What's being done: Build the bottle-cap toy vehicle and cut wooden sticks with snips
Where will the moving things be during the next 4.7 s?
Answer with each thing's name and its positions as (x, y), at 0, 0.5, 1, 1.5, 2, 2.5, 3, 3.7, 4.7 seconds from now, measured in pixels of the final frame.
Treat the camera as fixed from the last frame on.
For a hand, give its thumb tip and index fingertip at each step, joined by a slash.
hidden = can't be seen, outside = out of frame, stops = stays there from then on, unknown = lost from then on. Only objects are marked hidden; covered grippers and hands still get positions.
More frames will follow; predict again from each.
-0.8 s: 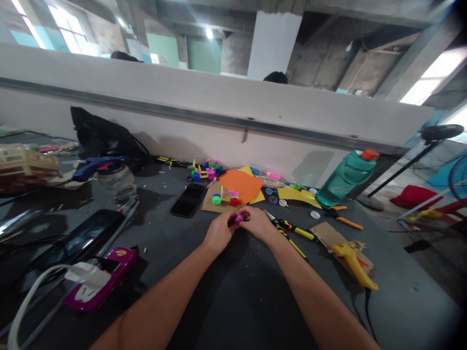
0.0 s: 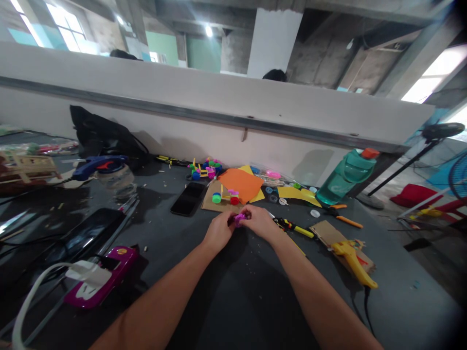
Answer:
small piece of pink clay: hidden hidden hidden hidden (246, 211) (249, 208) (278, 186) (259, 209) (242, 212)
right hand: (242, 221)/(240, 217) (241, 221)/(239, 218) (241, 216)/(239, 214) (244, 222)/(240, 218) (242, 216)/(242, 215) (248, 202)/(247, 206) (278, 188)/(279, 183) (255, 204)/(258, 204) (240, 217)/(239, 214)

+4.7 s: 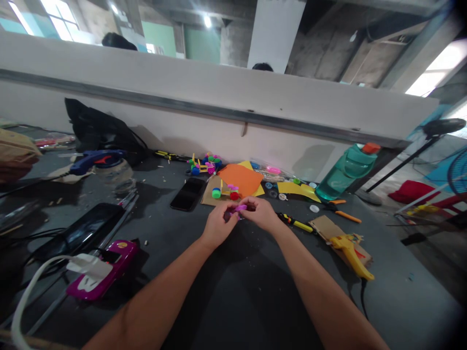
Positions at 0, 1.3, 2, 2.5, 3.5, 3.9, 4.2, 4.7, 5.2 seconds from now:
small clear bag of pink and green clay: (236, 215) (236, 215) (236, 215) (239, 216) (234, 211) (259, 189) (262, 192) stops
small piece of pink clay: (242, 207) (248, 208) (239, 201) (247, 204) hidden hidden hidden (245, 221) (251, 222)
left hand: (238, 213)/(239, 206) (232, 206)/(231, 206) (229, 203)/(231, 198) (234, 218)/(236, 204) (233, 214)/(234, 209) (232, 212)/(233, 201) (231, 214)/(235, 203) (239, 218)/(244, 210) (250, 224)/(252, 221)
right hand: (240, 212)/(239, 209) (248, 209)/(247, 211) (242, 203)/(238, 202) (245, 204)/(244, 202) (239, 213)/(238, 204) (266, 191)/(265, 192) (266, 189)/(267, 184) (248, 217)/(245, 218) (257, 212)/(247, 221)

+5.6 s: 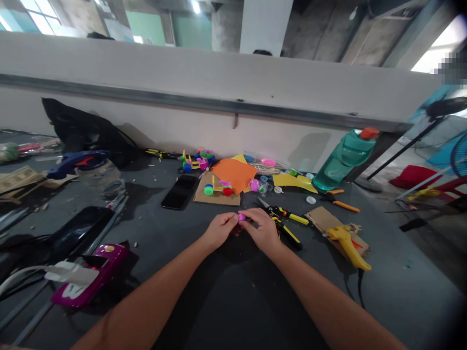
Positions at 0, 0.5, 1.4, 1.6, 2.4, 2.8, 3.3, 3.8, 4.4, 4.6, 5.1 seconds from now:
small piece of pink clay: (242, 217) (242, 218) (240, 221) (238, 220) (239, 218) (241, 217) (250, 208) (248, 208) stops
left hand: (241, 215)/(243, 224) (241, 217)/(244, 231) (241, 216)/(244, 230) (238, 211)/(244, 229) (239, 211)/(240, 225) (240, 209)/(241, 225) (246, 210)/(245, 220) (246, 202)/(246, 210) stops
right hand: (242, 220)/(238, 213) (243, 222)/(236, 213) (240, 225)/(238, 214) (242, 222)/(238, 217) (240, 220)/(238, 215) (242, 219)/(239, 214) (253, 211)/(248, 208) (250, 210)/(247, 206) (249, 208)/(246, 204) stops

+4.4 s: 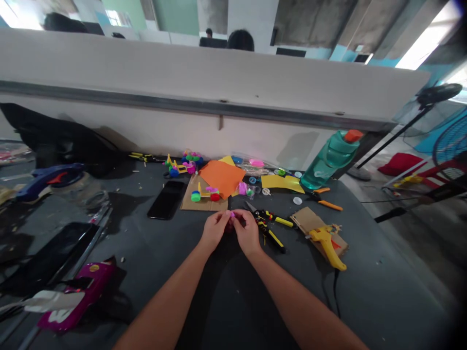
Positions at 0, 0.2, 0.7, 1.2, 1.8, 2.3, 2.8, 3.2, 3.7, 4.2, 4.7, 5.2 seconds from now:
right hand: (235, 218)/(232, 213) (233, 219)/(230, 212) (233, 219)/(230, 212) (228, 215)/(222, 208) (228, 215)/(225, 208) (228, 216)/(226, 209) stops

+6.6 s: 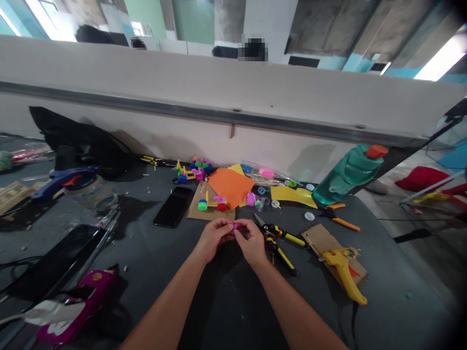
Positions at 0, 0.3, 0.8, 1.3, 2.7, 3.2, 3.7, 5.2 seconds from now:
small clear bag of pink and green clay: (254, 200) (254, 200) (254, 200) (254, 200) (240, 204) (245, 201) stops
right hand: (236, 230)/(234, 224) (236, 230)/(233, 229) (240, 228)/(241, 225) (242, 222)/(242, 222) (241, 202)/(241, 202) (240, 218)/(237, 206) (236, 224)/(232, 220) (233, 227)/(232, 219)

